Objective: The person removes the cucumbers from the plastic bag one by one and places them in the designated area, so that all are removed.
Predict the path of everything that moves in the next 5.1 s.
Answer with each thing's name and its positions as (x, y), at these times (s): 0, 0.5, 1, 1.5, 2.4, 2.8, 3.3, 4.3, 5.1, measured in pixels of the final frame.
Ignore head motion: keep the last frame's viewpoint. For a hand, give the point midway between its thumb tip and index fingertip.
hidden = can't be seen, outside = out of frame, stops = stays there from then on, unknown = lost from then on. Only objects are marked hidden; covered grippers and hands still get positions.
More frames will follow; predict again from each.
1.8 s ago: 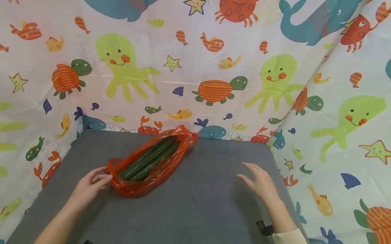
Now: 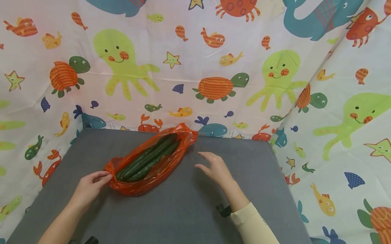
slender green cucumber: (143, 155) (143, 155) (143, 155) (143, 155) (143, 155) (144, 155) (145, 155) (146, 153) (151, 151)
right hand: (198, 159) (190, 157) (179, 156) (171, 154) (153, 156) (151, 156) (150, 157) (144, 154) (149, 152)

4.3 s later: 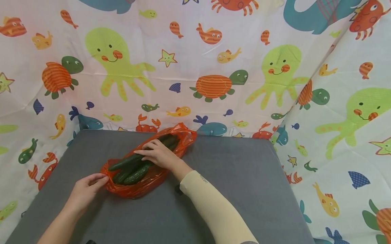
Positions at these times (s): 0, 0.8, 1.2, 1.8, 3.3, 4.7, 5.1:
slender green cucumber: (143, 155) (148, 153) (166, 153) (189, 150) (229, 146) stops
right hand: (141, 156) (146, 154) (162, 154) (187, 151) (223, 146) (218, 143) (211, 138)

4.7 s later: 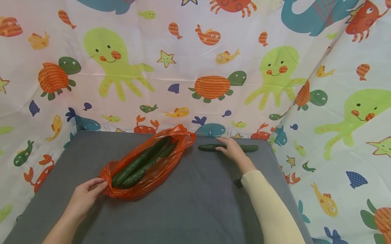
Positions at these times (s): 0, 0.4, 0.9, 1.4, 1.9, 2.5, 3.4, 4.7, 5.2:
right hand: (217, 143) (210, 139) (198, 137) (186, 140) (169, 146) (160, 156) (160, 158) (153, 164) (153, 166)

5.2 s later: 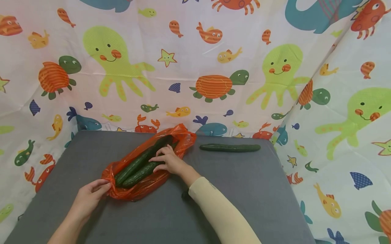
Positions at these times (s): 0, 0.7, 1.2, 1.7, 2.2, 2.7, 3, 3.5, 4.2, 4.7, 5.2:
green cucumber: (153, 165) (149, 162) (157, 162) (172, 163) (190, 162) (208, 159) (220, 159) (229, 156) stops
right hand: (154, 166) (151, 163) (159, 163) (173, 163) (190, 163) (208, 159) (217, 159) (226, 155) (226, 153) (222, 153) (200, 150)

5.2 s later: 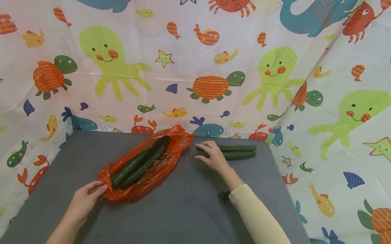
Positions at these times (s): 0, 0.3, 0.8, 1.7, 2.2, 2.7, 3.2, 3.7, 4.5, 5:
curved green cucumber: hidden hidden hidden hidden (152, 170) (153, 170) (153, 170) (153, 167) (151, 159) (147, 153)
left hand: (112, 183) (113, 183) (113, 183) (112, 182) (113, 183) (113, 184) (113, 184) (114, 184) (100, 183) (104, 182)
right hand: (197, 151) (188, 150) (166, 150) (157, 159) (154, 169) (153, 171) (154, 172) (153, 168) (153, 157) (149, 151)

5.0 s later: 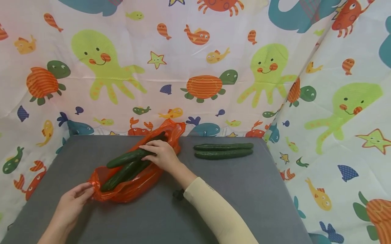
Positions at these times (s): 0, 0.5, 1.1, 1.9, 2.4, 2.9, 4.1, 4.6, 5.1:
curved green cucumber: (142, 154) (137, 148) (170, 145) (210, 156) (223, 161) stops
right hand: (144, 152) (142, 146) (170, 145) (204, 156) (216, 159) (218, 159) (208, 153) (186, 150) (157, 153)

